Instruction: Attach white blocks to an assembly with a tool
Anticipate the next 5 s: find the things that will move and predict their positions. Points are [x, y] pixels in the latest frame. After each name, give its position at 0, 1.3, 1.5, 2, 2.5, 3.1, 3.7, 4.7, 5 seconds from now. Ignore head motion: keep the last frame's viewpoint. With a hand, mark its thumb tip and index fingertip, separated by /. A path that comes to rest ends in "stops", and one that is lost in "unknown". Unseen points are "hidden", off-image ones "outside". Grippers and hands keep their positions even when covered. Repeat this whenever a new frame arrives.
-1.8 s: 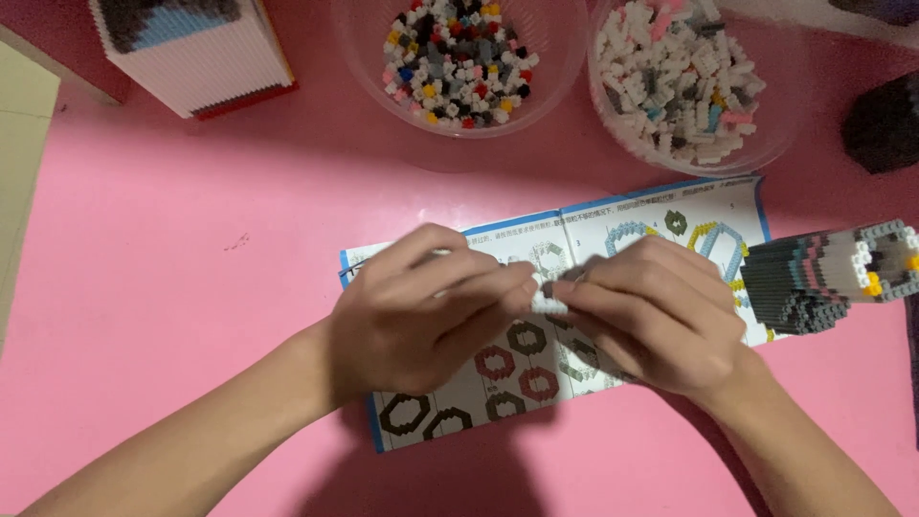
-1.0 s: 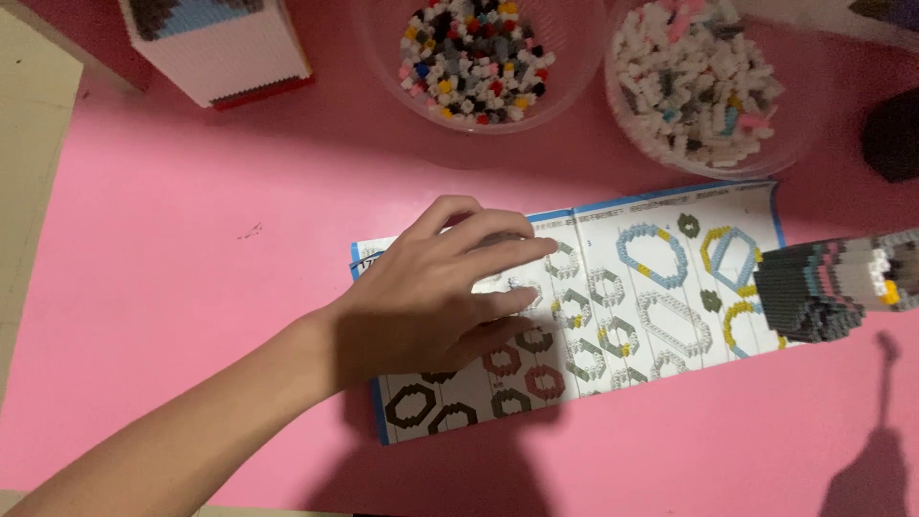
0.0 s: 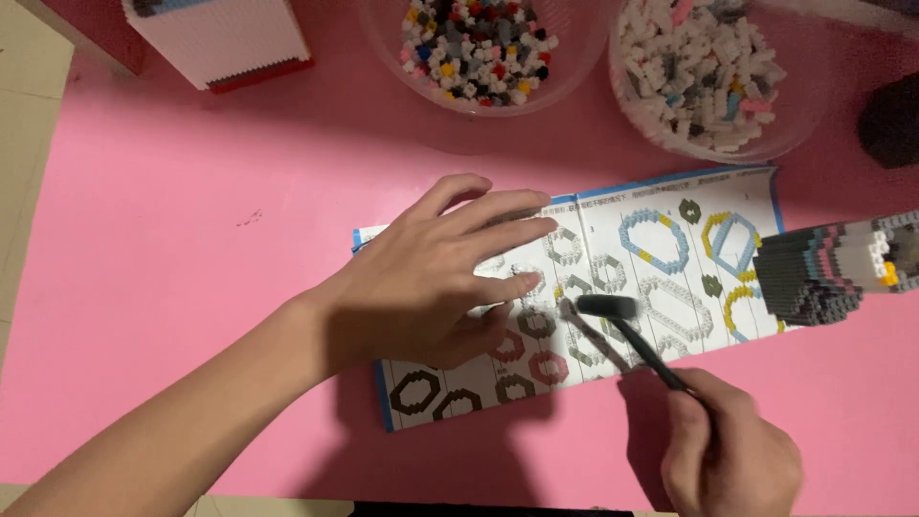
small black toy hammer: [653, 359] [907, 341] outside stops
small white and gray block assembly: [524, 280] hidden hidden hidden [577, 271] [580, 172] [575, 242] [603, 275] [608, 324]
left hand: [509, 310]/[534, 292] [560, 302]/[531, 314] [576, 312]/[541, 320] [561, 312]/[536, 314] [556, 288]/[535, 279] [553, 208]/[556, 200] [540, 261]/[556, 260] [583, 300]/[588, 277] [586, 344]/[561, 336]
right hand: [688, 396]/[692, 371] [914, 372]/[886, 401] [810, 459]/[824, 490] [699, 222]/[672, 274] [853, 228]/[724, 247] [700, 207]/[613, 234] [591, 241]/[594, 244] [640, 252]/[646, 252] [632, 288]/[646, 305]

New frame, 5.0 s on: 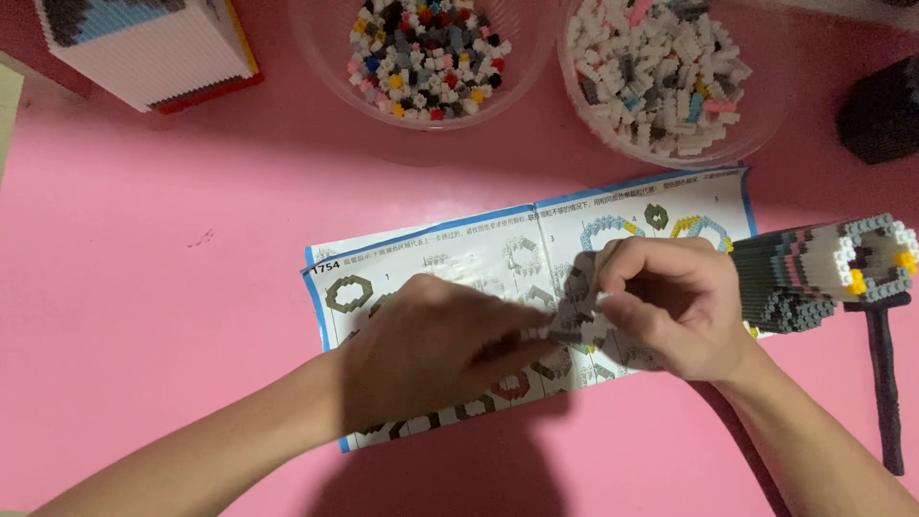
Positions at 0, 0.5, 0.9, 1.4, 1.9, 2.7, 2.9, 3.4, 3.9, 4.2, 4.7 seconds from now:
small white and gray block assembly: [577, 330] [578, 329] [581, 333] [589, 325] [589, 329] [596, 330] [593, 327] [584, 311] [586, 311] [589, 314] [589, 318]
left hand: [552, 352]/[531, 343] [547, 340]/[530, 316] [548, 345]/[539, 323] [547, 340]/[534, 328] [548, 344]/[534, 330] [536, 337]/[529, 334] [531, 338]/[530, 334] [547, 336]/[519, 334] stops
right hand: [601, 293]/[617, 310] [602, 292]/[622, 313] [601, 297]/[614, 315] [574, 337]/[610, 338] [580, 343]/[602, 334] [571, 342]/[594, 341] [571, 340]/[582, 341] [608, 307]/[596, 324] [578, 323]/[633, 344] [584, 326]/[625, 352] [589, 327]/[615, 356]

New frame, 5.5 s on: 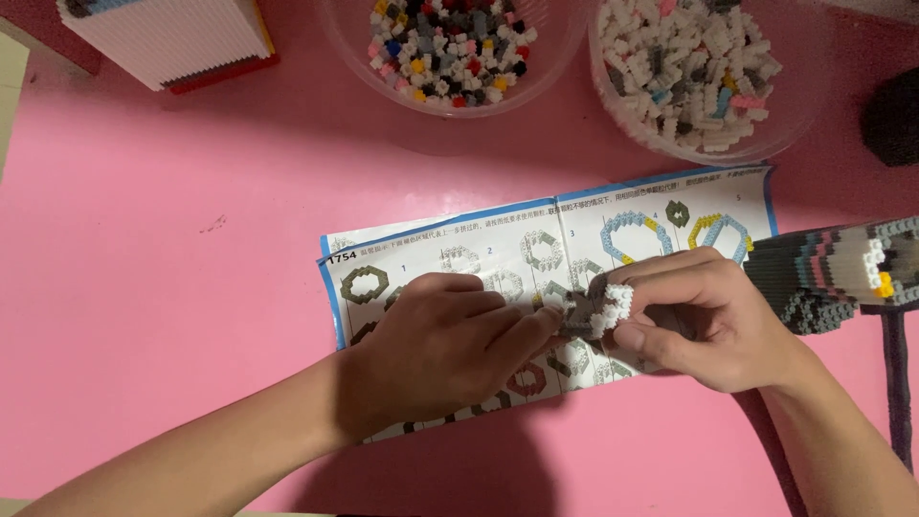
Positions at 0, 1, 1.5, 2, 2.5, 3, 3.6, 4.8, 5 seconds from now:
small white and gray block assembly: [605, 314] [601, 324] [598, 337] [598, 332] [563, 344] [553, 349] [548, 353] [548, 336] [547, 336]
left hand: [552, 328]/[536, 325] [549, 329]/[551, 320] [549, 337]/[557, 324] [553, 336]/[556, 322] [585, 363]/[599, 351] [577, 362]/[572, 371] [582, 375]/[575, 368] [580, 346]/[579, 363] [578, 343]/[578, 365]
right hand: [611, 324]/[643, 358] [622, 306]/[607, 352] [612, 311]/[615, 332] [617, 311]/[626, 318] [603, 329]/[593, 338] [718, 117]/[717, 110] [681, 83]/[685, 88] [619, 258]/[614, 237] [603, 276]/[596, 244]

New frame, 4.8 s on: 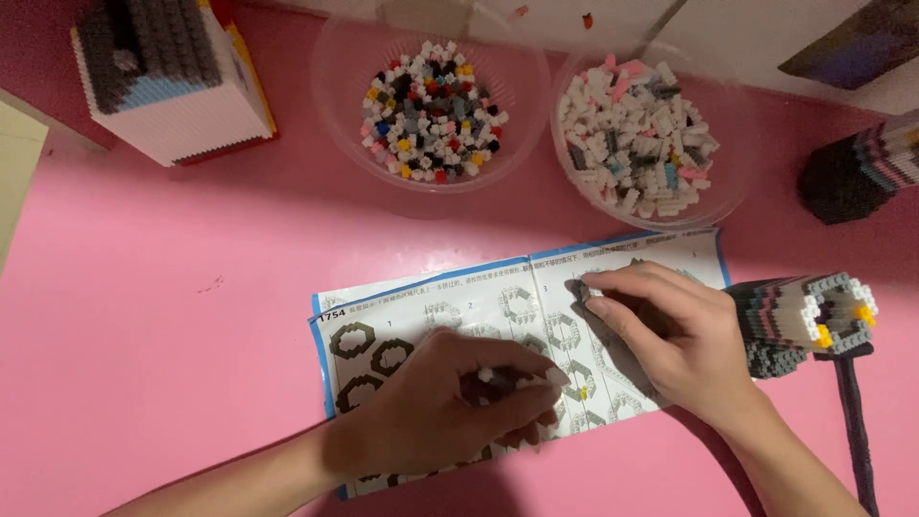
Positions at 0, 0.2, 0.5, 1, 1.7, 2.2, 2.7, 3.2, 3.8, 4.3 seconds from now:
small white and gray block assembly: [528, 381] [528, 381] [528, 379] [525, 370] [526, 343] [528, 347] [527, 370] [531, 372] [552, 389] [563, 392]
tiny white block: [589, 294] [586, 299] [582, 305] [575, 316] [567, 351] [558, 355] [553, 371] [557, 372] hidden hidden
left hand: [557, 390]/[558, 406] [556, 387]/[557, 408] [557, 383]/[560, 393] [556, 378]/[546, 380] [551, 355]/[538, 411] [551, 356]/[534, 412] [548, 390]/[543, 394] [546, 388]/[475, 401] [564, 431]/[554, 409] [574, 447]/[573, 396]
right hand: [592, 306]/[587, 287] [578, 323]/[571, 294] [580, 348]/[573, 290] [585, 330]/[577, 305] [578, 360]/[580, 340] [569, 363]/[571, 343] [567, 375]/[570, 370] [559, 374]/[573, 378] [582, 372]/[584, 367] [592, 378]/[603, 378]

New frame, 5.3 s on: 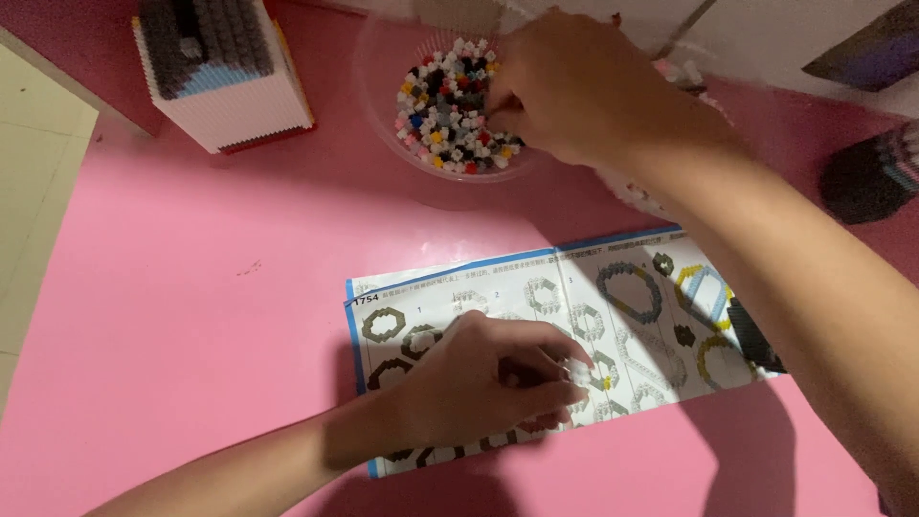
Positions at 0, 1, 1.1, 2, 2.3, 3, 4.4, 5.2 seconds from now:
small white and gray block assembly: [576, 373] [572, 406] [574, 409] [575, 415] [581, 409] hidden [568, 408] [568, 408]
tiny pale block: hidden hidden hidden hidden hidden [649, 234] [531, 250] [551, 285]
left hand: [580, 398]/[581, 376] [587, 418]/[571, 422] [588, 419]/[572, 424] [597, 433]/[569, 411] [607, 434]/[567, 396] [620, 427]/[588, 398] [529, 264]/[528, 259] [542, 290]/[539, 284]
right hand: [493, 115]/[494, 118] [521, 106]/[523, 109] [526, 110]/[534, 111] [529, 107]/[533, 120] [535, 104]/[519, 117] [645, 234]/[653, 227] [599, 255]/[596, 261] [663, 116]/[654, 93]

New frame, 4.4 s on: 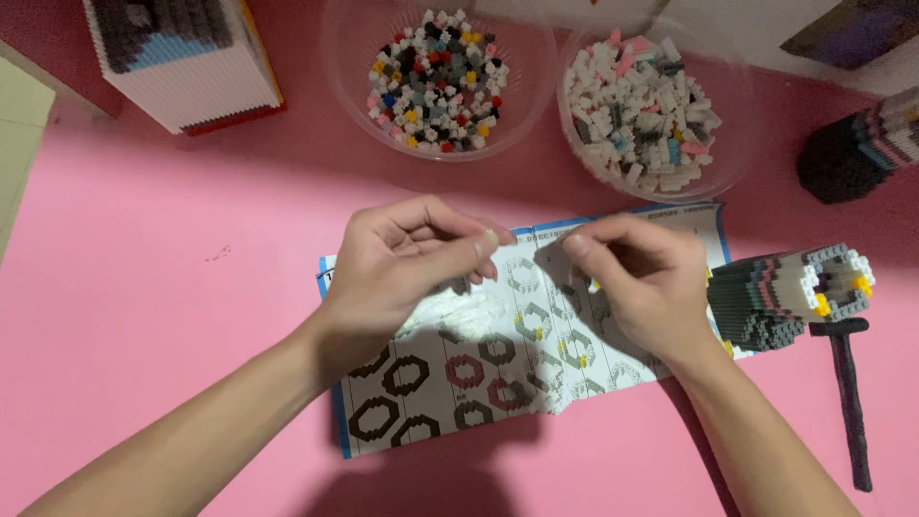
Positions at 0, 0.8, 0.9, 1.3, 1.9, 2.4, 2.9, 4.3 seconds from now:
tiny pale block: [495, 237] [517, 274] [517, 271] [499, 241] [504, 237] [506, 244] [504, 241] [515, 252]
tiny gray block: hidden hidden hidden hidden hidden hidden [627, 223] [527, 267]
left hand: [493, 252]/[493, 247] [508, 279]/[506, 272] [507, 273]/[508, 265] [489, 247]/[499, 234] [491, 249]/[500, 230] [493, 252]/[506, 242] [492, 247]/[504, 239] [507, 257]/[511, 257]
right hand: [569, 242]/[566, 249] [635, 99]/[626, 75] [624, 114]/[617, 83] [613, 128]/[599, 115] [614, 137]/[597, 132] [625, 149]/[612, 136] [631, 237]/[615, 209] [524, 274]/[540, 256]

